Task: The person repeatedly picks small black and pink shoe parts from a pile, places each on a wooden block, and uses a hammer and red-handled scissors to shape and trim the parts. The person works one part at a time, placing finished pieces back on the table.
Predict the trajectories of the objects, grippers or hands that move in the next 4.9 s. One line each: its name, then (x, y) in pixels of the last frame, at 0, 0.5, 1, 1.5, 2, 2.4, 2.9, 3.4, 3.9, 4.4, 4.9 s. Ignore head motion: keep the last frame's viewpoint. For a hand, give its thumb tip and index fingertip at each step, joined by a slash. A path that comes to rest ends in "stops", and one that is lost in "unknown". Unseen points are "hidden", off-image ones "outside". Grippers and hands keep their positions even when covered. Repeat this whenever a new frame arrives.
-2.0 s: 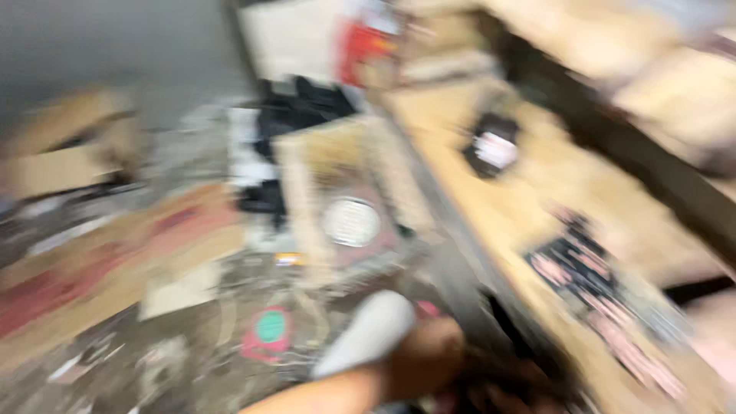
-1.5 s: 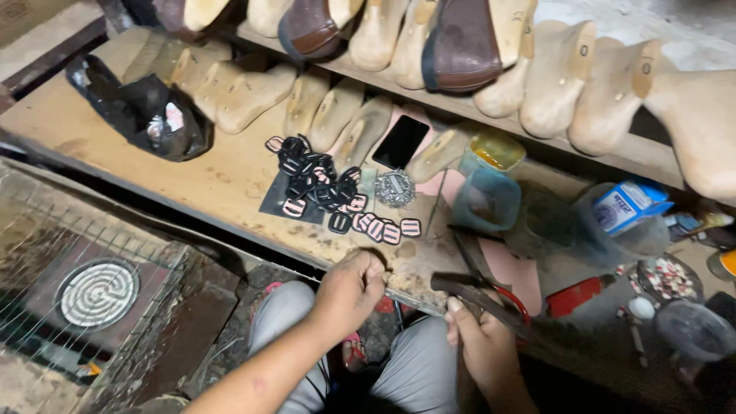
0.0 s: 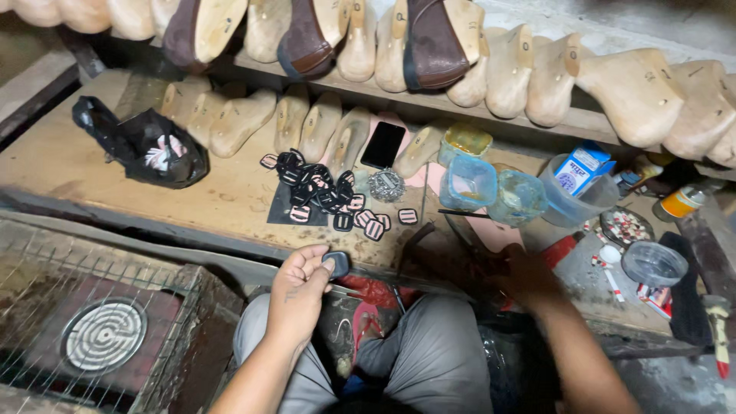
red-handled scissors: (481, 259) (472, 259) (443, 271) (374, 321) (378, 325) (372, 329) (372, 333) (372, 328) (369, 329) stops
black and pink buckle piece: (336, 265) (315, 263) (333, 253) (325, 265) (326, 272) (324, 276) (324, 280) (325, 266) (327, 269) (326, 272) (324, 274)
left hand: (331, 264)/(329, 250) (313, 265)/(309, 253) (325, 255)/(322, 244) (314, 264)/(316, 254) (315, 268)/(323, 259) (312, 272)/(321, 264) (312, 277)/(320, 268) (316, 269)/(320, 258) (317, 271)/(325, 265) (316, 275)/(324, 269) (313, 275)/(318, 268)
right hand: (492, 280)/(502, 258) (486, 276)/(492, 260) (438, 289)/(436, 280) (391, 337)/(369, 340) (394, 340)/(376, 346) (380, 350)/(371, 353) (375, 353)/(372, 361) (382, 351)/(369, 351) (373, 353)/(365, 351) (368, 353)/(364, 359) (366, 358)/(367, 359)

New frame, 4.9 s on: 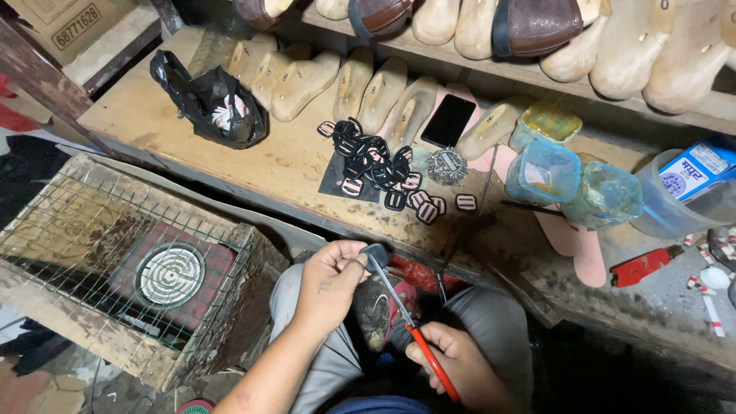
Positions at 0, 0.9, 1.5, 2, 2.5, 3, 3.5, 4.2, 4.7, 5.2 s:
left hand: (362, 255)/(368, 249) (365, 263)/(372, 255) (366, 261)/(364, 264) (365, 262)/(365, 262) (353, 247)/(363, 249) (359, 250)/(368, 252) (358, 251)/(365, 263) (358, 251)/(365, 266) (355, 252)/(356, 246) (352, 250)/(360, 257)
right hand: (409, 351)/(410, 352) (405, 351)/(419, 334) (412, 344)/(404, 344) (411, 346)/(411, 346) (411, 359)/(407, 345) (417, 353)/(400, 340) (421, 346)/(402, 344) stops

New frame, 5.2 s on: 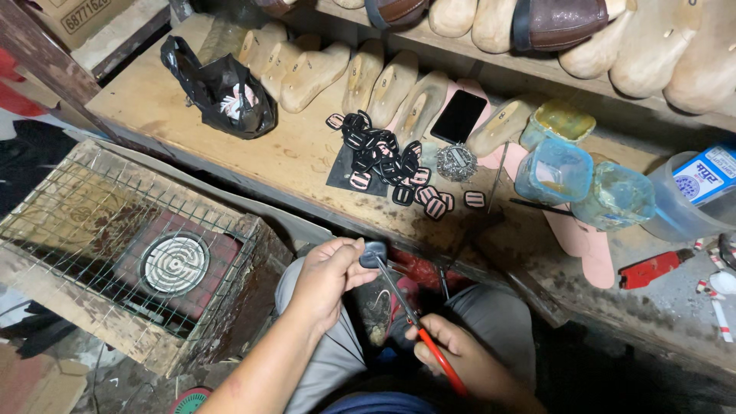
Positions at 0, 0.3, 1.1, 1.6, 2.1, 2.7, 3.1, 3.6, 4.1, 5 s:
red-handled scissors: (419, 328) (420, 326) (421, 328) (450, 289) (549, 249) (556, 245) stops
black and pink buckle piece: (373, 254) (376, 259) (377, 262) (366, 255) (365, 255) (387, 261) (396, 265) stops
left hand: (359, 243)/(367, 251) (364, 244)/(375, 254) (366, 252)/(377, 260) (363, 250)/(368, 245) (363, 251)/(369, 243) (382, 262)/(385, 253) (396, 279)/(401, 266) (395, 284)/(405, 269) (398, 279)/(399, 260) (386, 270)/(395, 264)
right hand: (417, 352)/(409, 341) (416, 348)/(411, 344) (416, 348)/(424, 350) (449, 320)/(469, 296) (544, 270)/(557, 255) (494, 259)/(494, 246) (409, 269)/(405, 257) (408, 276)/(407, 263) (412, 283)/(401, 273) (411, 272)/(410, 261)

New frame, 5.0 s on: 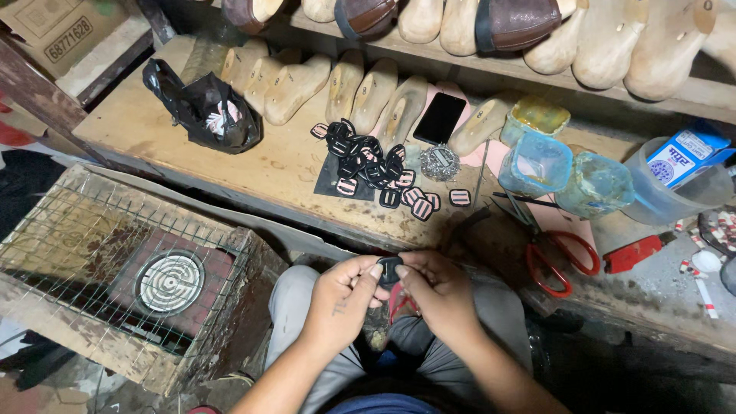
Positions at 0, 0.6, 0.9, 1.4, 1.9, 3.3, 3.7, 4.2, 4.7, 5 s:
wooden-handled hammer: (473, 251) (473, 251) (473, 251) (468, 243) (466, 236) (406, 223) (422, 229) (427, 298) (417, 309) (424, 308)
black and pink buckle piece: (389, 271) (383, 271) (386, 276) (389, 233) (391, 227) (386, 229) (386, 218) (373, 246) (381, 257) (380, 251)
left hand: (377, 274)/(386, 267) (380, 278)/(384, 256) (384, 285)/(387, 262) (381, 243)/(382, 239) (389, 241)/(393, 230) (387, 240)/(373, 205) (375, 228)/(377, 211) (366, 248)/(369, 232) (374, 263)/(385, 251) (372, 251)/(379, 238)
right hand: (403, 273)/(401, 263) (398, 281)/(396, 271) (403, 286)/(395, 275) (448, 270)/(464, 239) (473, 258)/(481, 231) (411, 252)/(410, 217) (431, 251)/(429, 224) (406, 294)/(409, 287) (402, 304)/(410, 304) (403, 305)/(409, 294)

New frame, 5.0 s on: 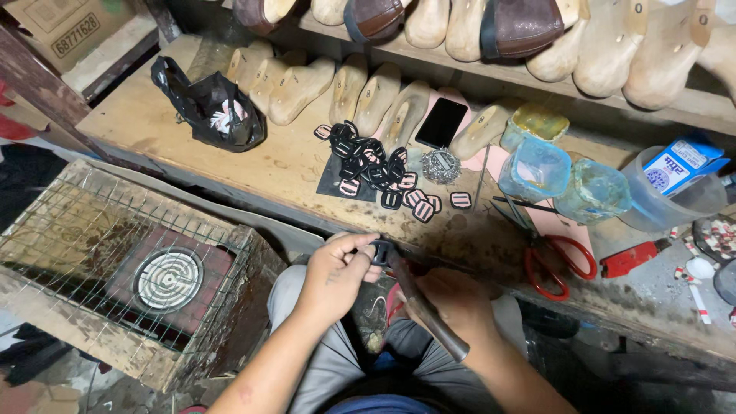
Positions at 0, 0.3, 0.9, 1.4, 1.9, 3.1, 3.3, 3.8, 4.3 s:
wooden-handled hammer: (425, 308) (413, 316) (449, 263) (423, 233) (417, 230) (440, 281) (438, 282) (430, 301) (427, 308)
black and pink buckle piece: (381, 253) (389, 259) (390, 236) (396, 233) (396, 233) (379, 265) (377, 269) (386, 271) (387, 268)
left hand: (373, 252)/(379, 240) (376, 258)/(384, 245) (374, 242)/(382, 233) (387, 253)/(391, 241) (388, 248)/(393, 240) (380, 270)/(387, 257) (378, 274)/(385, 259) (385, 278)/(395, 264) (377, 273)/(381, 255)
right hand: (403, 306)/(409, 296) (401, 314)/(404, 304) (431, 275)/(443, 261) (415, 242)/(412, 228) (408, 240)/(412, 233) (419, 292)/(413, 293) (414, 298)/(411, 293) (404, 299)/(409, 293) (406, 309)/(404, 302)

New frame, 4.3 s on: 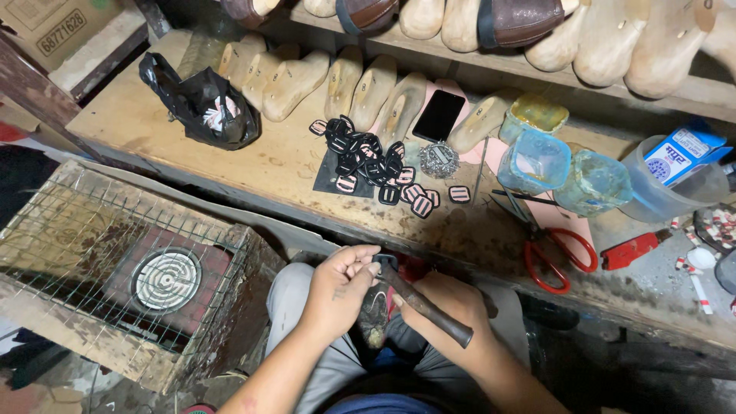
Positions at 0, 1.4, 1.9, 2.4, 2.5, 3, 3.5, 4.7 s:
wooden-handled hammer: (425, 305) (443, 237) (417, 225) (418, 221) (416, 221) (416, 227) (452, 220) (458, 214)
black and pink buckle piece: (384, 265) (395, 222) (393, 224) (393, 225) (393, 226) (392, 224) (394, 221) (423, 201)
left hand: (374, 269)/(378, 251) (379, 233)/(385, 227) (385, 237)/(384, 234) (386, 237)/(382, 234) (386, 237)/(381, 231) (386, 237)/(382, 230) (391, 238)/(384, 222) (414, 210)/(425, 187)
right hand: (403, 306)/(401, 299) (439, 257)/(451, 246) (417, 242)/(411, 223) (417, 238)/(412, 219) (413, 236)/(407, 221) (417, 241)/(411, 221) (449, 238)/(451, 213) (446, 232)/(457, 209)

